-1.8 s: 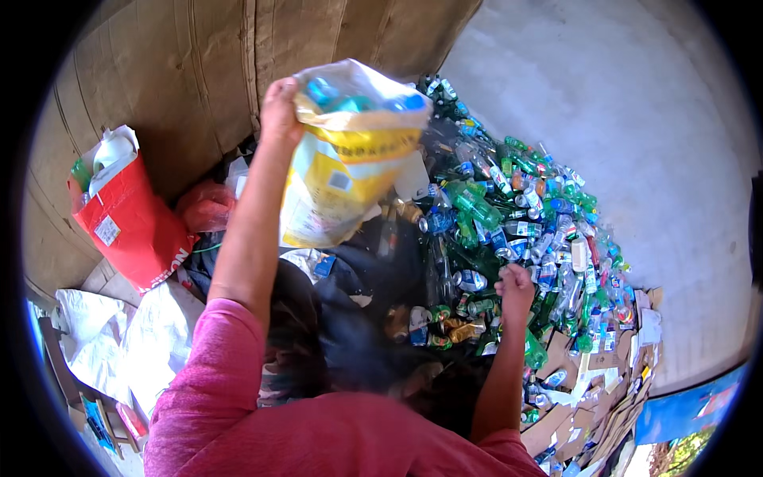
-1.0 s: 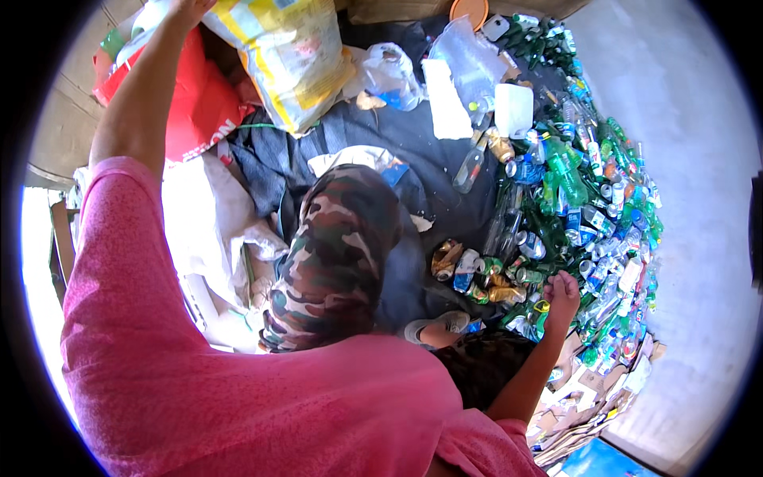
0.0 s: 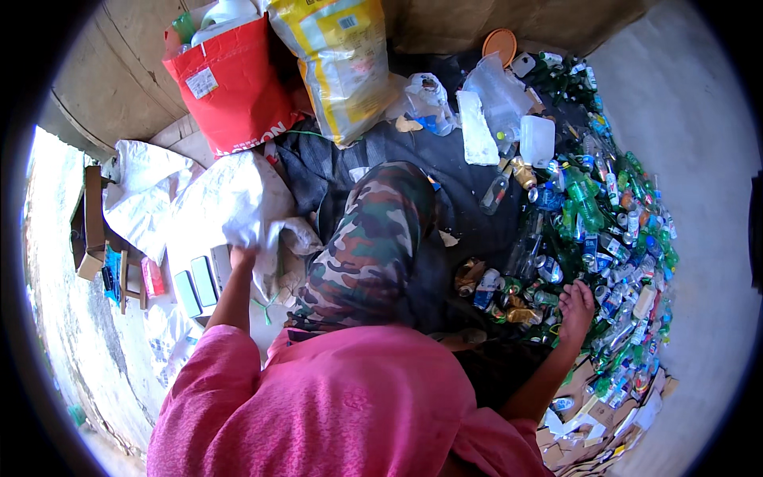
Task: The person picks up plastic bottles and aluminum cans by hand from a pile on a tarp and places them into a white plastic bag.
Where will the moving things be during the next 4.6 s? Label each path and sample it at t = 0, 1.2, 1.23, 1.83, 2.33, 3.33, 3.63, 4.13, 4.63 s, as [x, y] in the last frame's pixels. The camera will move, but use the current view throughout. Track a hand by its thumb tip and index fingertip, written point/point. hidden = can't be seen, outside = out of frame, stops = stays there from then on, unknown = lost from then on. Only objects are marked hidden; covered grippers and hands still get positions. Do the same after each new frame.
white woven plastic bag: [236, 212] [499, 161] [492, 165] [493, 201] [537, 222] [574, 244] [575, 236] [548, 288] [513, 280]
left hand: [264, 239]/[249, 234] [465, 197]/[466, 193] [443, 199]/[445, 193] [433, 222]/[435, 217] [451, 134]/[438, 135] [522, 100]/[529, 95] [454, 24]/[444, 5] [503, 243]/[509, 213] [504, 188]/[507, 182]
right hand: [581, 290]/[581, 285] [559, 298]/[561, 295] [558, 299]/[559, 296] [550, 309]/[553, 304] [548, 311]/[552, 306] [452, 251]/[441, 254] [471, 247]/[479, 245] [467, 241]/[487, 227] [460, 281]/[464, 279]

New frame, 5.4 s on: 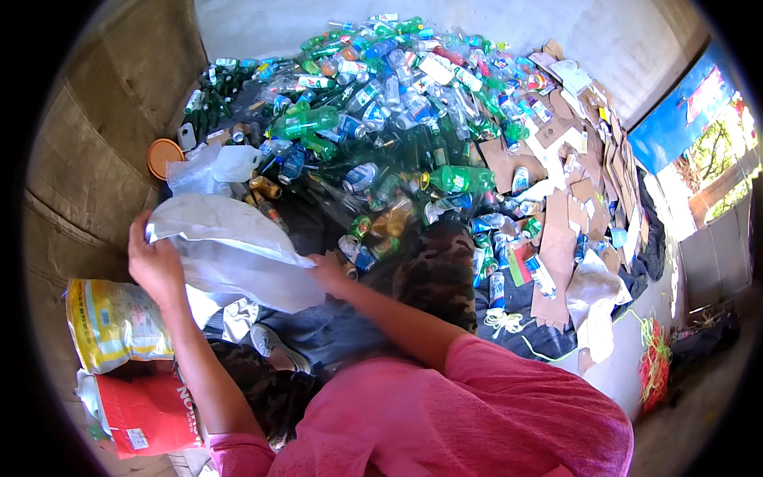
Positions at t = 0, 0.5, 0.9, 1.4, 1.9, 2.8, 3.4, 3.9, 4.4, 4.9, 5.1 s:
white woven plastic bag: [232, 256] [238, 258] [242, 261] [244, 241] [244, 248] [262, 264] [265, 273] [262, 269] [267, 264] [266, 249] [250, 256]
green aluminum can: [359, 227] [359, 227] [359, 227] [357, 226] [315, 245] hidden hidden hidden hidden hidden hidden
left hand: [154, 231]/[147, 213] [236, 258]/[230, 239] [269, 253]/[259, 241] [264, 243]/[274, 227] [279, 234]/[275, 229] [245, 250]/[251, 223] [253, 274]/[259, 234] [235, 270]/[241, 232] [240, 270]/[244, 230] [251, 251]/[253, 213] [236, 245]/[241, 210]
right hand: [302, 270]/[303, 264] [324, 263]/[324, 261] [347, 270]/[350, 265] [346, 237]/[370, 241] [309, 256]/[322, 261] [343, 329]/[342, 316] [333, 315]/[331, 310] [469, 215]/[469, 206] [468, 275]/[479, 277] [484, 276]/[488, 277] [486, 243]/[491, 244]

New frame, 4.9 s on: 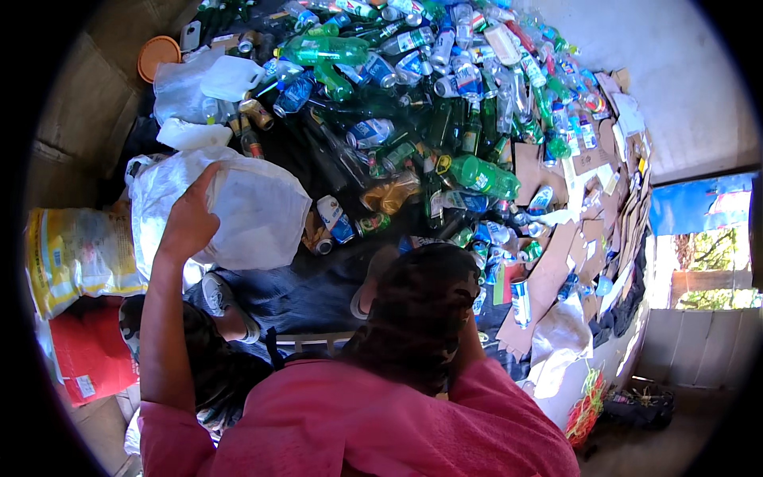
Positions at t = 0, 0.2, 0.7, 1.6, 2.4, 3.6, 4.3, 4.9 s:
white woven plastic bag: [224, 215] [203, 220] [207, 226] [229, 237] [156, 200] [236, 215] [235, 222] [240, 218]
blue and silver can: hidden [491, 248] [313, 164] [200, 209] hidden hidden hidden hidden
left hand: [205, 216]/[218, 162] [186, 204]/[203, 154] [180, 202]/[194, 151] [179, 198]/[189, 146] [88, 165]/[68, 131] [192, 174]/[220, 140] [186, 188]/[211, 145] [190, 192]/[213, 151]
right hand: [458, 275]/[462, 278] [479, 257]/[483, 257] [324, 193]/[332, 179] [256, 238]/[252, 228] [264, 240]/[261, 213] [322, 237]/[324, 226] [399, 181]/[404, 162] [441, 231]/[443, 234]

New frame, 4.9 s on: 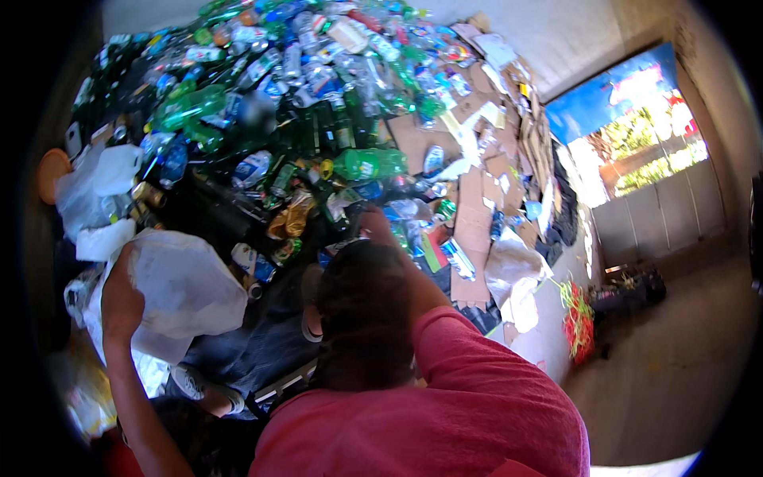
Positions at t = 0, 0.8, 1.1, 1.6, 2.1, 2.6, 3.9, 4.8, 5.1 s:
white woven plastic bag: [173, 296] [144, 317] [140, 324] [143, 347] [150, 328] [165, 313] [161, 308] [149, 297] [158, 302]
blue and silver can: hidden [370, 189] [352, 133] [219, 294] hidden hidden [145, 311] stops
left hand: [125, 291]/[128, 246] [128, 308]/[122, 256] [126, 305]/[117, 251] [164, 331]/[154, 272] [100, 310]/[85, 258] [124, 316]/[98, 269] [106, 320]/[92, 285] [102, 310]/[85, 275] [109, 313]/[90, 277]
right hand: [358, 230]/[361, 231] [370, 193]/[373, 196] [368, 132]/[367, 130] [195, 298]/[191, 294] [179, 271]/[168, 258] [212, 269]/[213, 253] [258, 286]/[262, 288] [251, 304]/[258, 304] [260, 286]/[263, 288]

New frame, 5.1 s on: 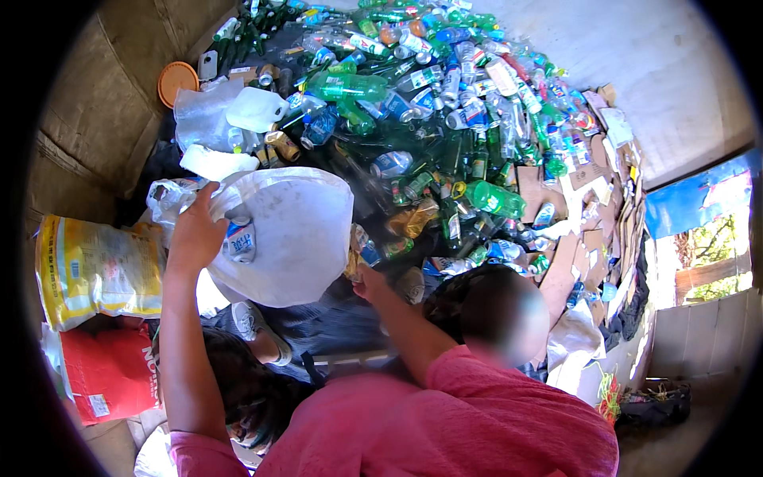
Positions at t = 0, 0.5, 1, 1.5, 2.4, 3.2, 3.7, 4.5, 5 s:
white woven plastic bag: [280, 236] [263, 247] [268, 246] [267, 239] [264, 234] [265, 242] [251, 253] [283, 256] [292, 247]
crushed gold can: [354, 256] [421, 213] hidden hidden [236, 233] hidden hidden hidden hidden
dented blue and white can: [366, 246] [366, 246] [366, 246] [366, 246] [357, 255] [426, 212] hidden hidden hidden
left hand: [221, 222]/[215, 183] [232, 215]/[226, 183] [233, 211]/[226, 188] [200, 200]/[190, 180] [195, 210]/[189, 187] [252, 194]/[241, 178] [250, 200]/[248, 195] [263, 217]/[258, 201] [249, 221]/[245, 202]
right hand: [357, 267]/[358, 269] [435, 224]/[440, 228] [294, 238]/[296, 229] [371, 288]/[373, 287] [353, 264]/[368, 265] [416, 220]/[425, 221] [282, 235]/[286, 214] [364, 293]/[365, 292] [377, 271]/[388, 256]

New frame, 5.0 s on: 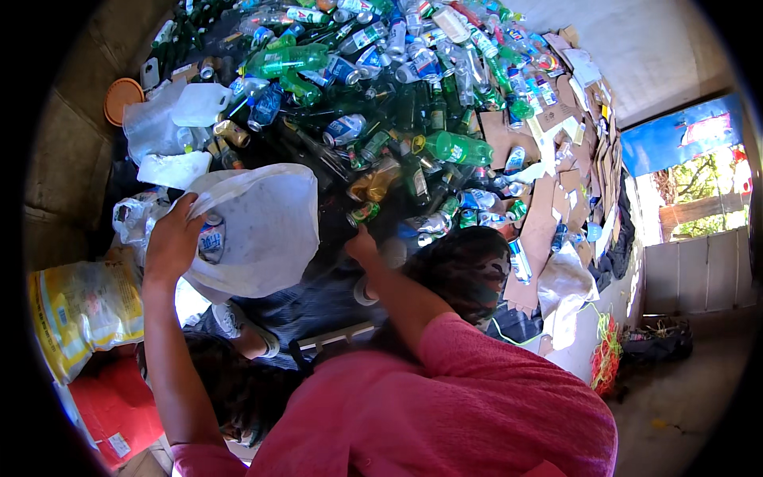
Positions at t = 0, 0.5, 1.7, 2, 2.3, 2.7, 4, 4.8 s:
white woven plastic bag: [248, 233] [242, 217] [239, 222] [240, 231] [232, 244] [216, 256] [251, 224] [254, 226]
crushed green can: [362, 213] [372, 211] [369, 219] [360, 209] [365, 198] [252, 243] hidden hidden
left hand: [199, 215]/[194, 197] [183, 202]/[179, 186] [183, 207]/[180, 194] [222, 210]/[213, 199] [232, 206]/[222, 201] [235, 218]/[228, 212] [190, 189]/[190, 187] [191, 191]/[191, 187]
right hand: [351, 241]/[360, 224] [348, 224]/[363, 211] [360, 226]/[378, 219] [358, 205]/[371, 205] [363, 200]/[375, 195] [244, 221]/[247, 221] [323, 235]/[317, 214] [320, 235]/[318, 223]

